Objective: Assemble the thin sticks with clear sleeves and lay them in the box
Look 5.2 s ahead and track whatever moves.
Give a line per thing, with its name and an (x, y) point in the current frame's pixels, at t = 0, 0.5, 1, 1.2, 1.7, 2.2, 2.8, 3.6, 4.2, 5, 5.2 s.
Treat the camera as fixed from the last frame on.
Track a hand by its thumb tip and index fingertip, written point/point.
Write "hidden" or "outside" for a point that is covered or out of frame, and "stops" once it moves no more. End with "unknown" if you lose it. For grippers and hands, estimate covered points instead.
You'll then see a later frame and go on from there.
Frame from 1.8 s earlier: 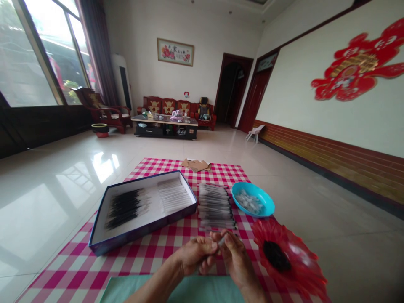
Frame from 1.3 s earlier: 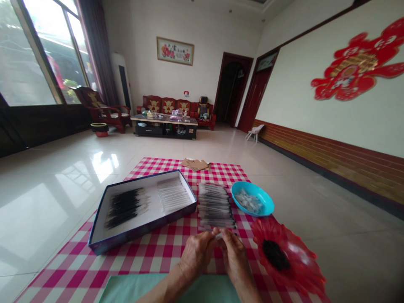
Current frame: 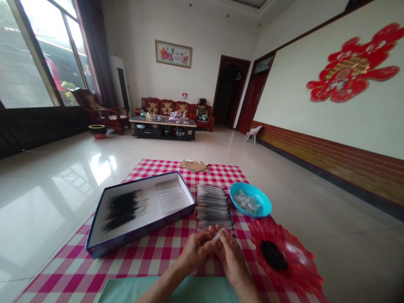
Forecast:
translucent pen barrel: (211, 241) (212, 244) (205, 242) (205, 242) (201, 244) (203, 240) (170, 182) hidden hidden hidden hidden
small clear pen cap: (221, 232) (220, 236) (226, 229) (228, 225) (246, 199) hidden hidden hidden hidden hidden hidden
translucent pen barrel: hidden hidden hidden hidden (222, 233) hidden hidden (212, 231) (211, 223) (205, 226) (202, 223)
small clear pen cap: hidden hidden hidden hidden hidden hidden hidden hidden (207, 212) (207, 211) (188, 210)
left hand: (216, 242)/(212, 248) (216, 242)/(211, 251) (210, 237)/(206, 246) (208, 235)/(208, 243) (207, 235)/(206, 241) (206, 232)/(208, 235) (173, 183)/(173, 185) (186, 186)/(188, 185) (205, 225)/(207, 224) (209, 224)/(210, 222) (200, 216)/(198, 214)
right hand: (222, 231)/(217, 226) (227, 231)/(222, 230) (231, 227)/(227, 224) (230, 223)/(227, 218) (247, 197)/(246, 194) (224, 227)/(217, 223) (219, 230)/(213, 228) (221, 233)/(217, 228) (216, 232)/(213, 226) (228, 225)/(220, 224) (228, 226)/(218, 228)

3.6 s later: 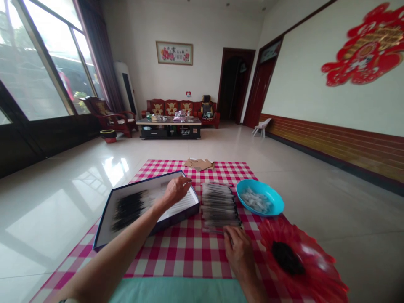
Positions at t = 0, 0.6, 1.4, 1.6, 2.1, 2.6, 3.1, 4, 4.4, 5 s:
translucent pen barrel: (218, 231) (215, 224) (209, 227) (206, 224) (206, 221) (200, 237) (202, 233) (202, 237) (201, 238) (193, 240)
small clear pen cap: hidden (211, 212) (211, 211) (191, 210) (190, 216) (183, 240) hidden hidden hidden (179, 243)
left hand: (189, 185)/(191, 184) (209, 226)/(211, 224) (213, 224)/(215, 222) (204, 216)/(202, 215) (205, 220)/(207, 223) (214, 234)/(215, 240) (211, 231)/(212, 237) (216, 234)/(218, 234) stops
right hand: (228, 234)/(223, 228) (221, 233)/(217, 227) (233, 226)/(225, 225) (233, 226)/(224, 229) (228, 228)/(227, 227) (224, 229)/(222, 235) (227, 230)/(226, 225) (267, 231)/(264, 226) (221, 232)/(219, 231) (244, 226)/(239, 224)

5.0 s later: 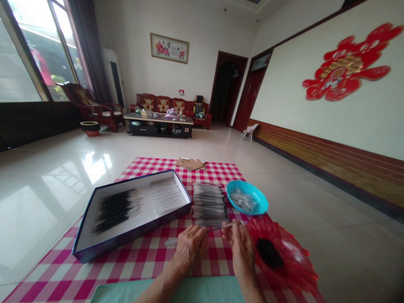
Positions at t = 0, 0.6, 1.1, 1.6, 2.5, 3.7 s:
translucent pen barrel: (184, 240) (185, 238) (182, 240) (158, 224) (129, 216) (199, 236)
thin black pen refill: (220, 227) (219, 230) (219, 227) (189, 212) (157, 205) hidden
small clear pen cap: (169, 243) (167, 244) (163, 245) (146, 237) (111, 220) hidden
left hand: (205, 235)/(209, 234) (203, 236)/(210, 230) (210, 237)/(208, 240) (175, 221)/(175, 223) (159, 210)/(167, 205) (204, 236)/(208, 235)
right hand: (235, 225)/(229, 223) (232, 228)/(225, 227) (218, 232)/(216, 229) unknown

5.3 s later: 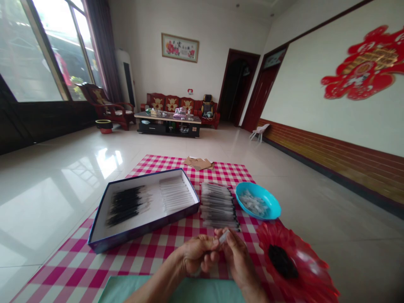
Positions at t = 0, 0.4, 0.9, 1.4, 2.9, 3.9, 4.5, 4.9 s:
translucent pen barrel: (211, 252) (214, 242) (213, 247) (210, 240) (172, 174) hidden hidden hidden
small clear pen cap: hidden (224, 233) (239, 228) (252, 228) hidden hidden hidden hidden
left hand: (220, 242)/(214, 250) (220, 240)/(219, 243) (217, 239)/(212, 246) (215, 234)/(210, 243) (179, 177)/(180, 177) (175, 182)/(177, 180) (179, 184)/(178, 180) (181, 184)/(179, 179)

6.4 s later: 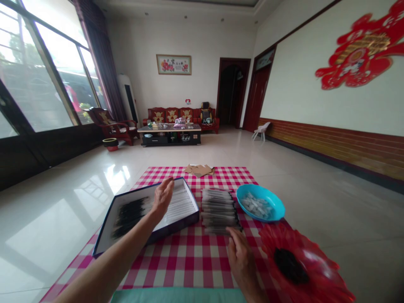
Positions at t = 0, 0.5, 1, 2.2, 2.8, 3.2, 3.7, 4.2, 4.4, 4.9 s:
translucent pen barrel: (220, 231) (216, 234) (218, 230) (202, 246) (204, 244) (200, 246) stops
left hand: (171, 183)/(173, 181) (203, 230)/(208, 225) (205, 231)/(208, 222) (216, 247)/(219, 245) (216, 244)/(215, 250) stops
right hand: (234, 240)/(227, 230) (230, 240)/(224, 231) (229, 238)/(225, 231) (224, 241)/(221, 248) (224, 240)/(222, 243) (224, 239)/(222, 239) (223, 239)/(221, 240) (223, 239)/(221, 241) (222, 242)/(220, 234) (223, 241)/(220, 234)

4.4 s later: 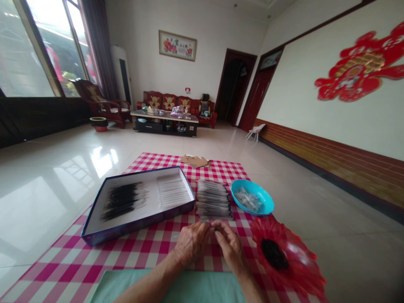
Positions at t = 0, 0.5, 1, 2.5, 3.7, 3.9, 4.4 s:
translucent pen barrel: (194, 232) (194, 232) (194, 232) (192, 233) (188, 235) (186, 233) (164, 213)
thin black pen refill: hidden hidden hidden hidden (226, 229) (226, 230) (186, 204)
left hand: (210, 231)/(208, 235) (209, 232)/(207, 236) (209, 232)/(207, 235) (209, 231)/(211, 230) (210, 238)/(217, 231) (212, 236)/(215, 233) (178, 210)/(179, 213)
right hand: (217, 230)/(215, 223) (218, 230)/(215, 223) (218, 229)/(215, 223) (250, 228)/(247, 221) (247, 224)/(241, 225) (246, 225)/(243, 225) (221, 231)/(220, 222)

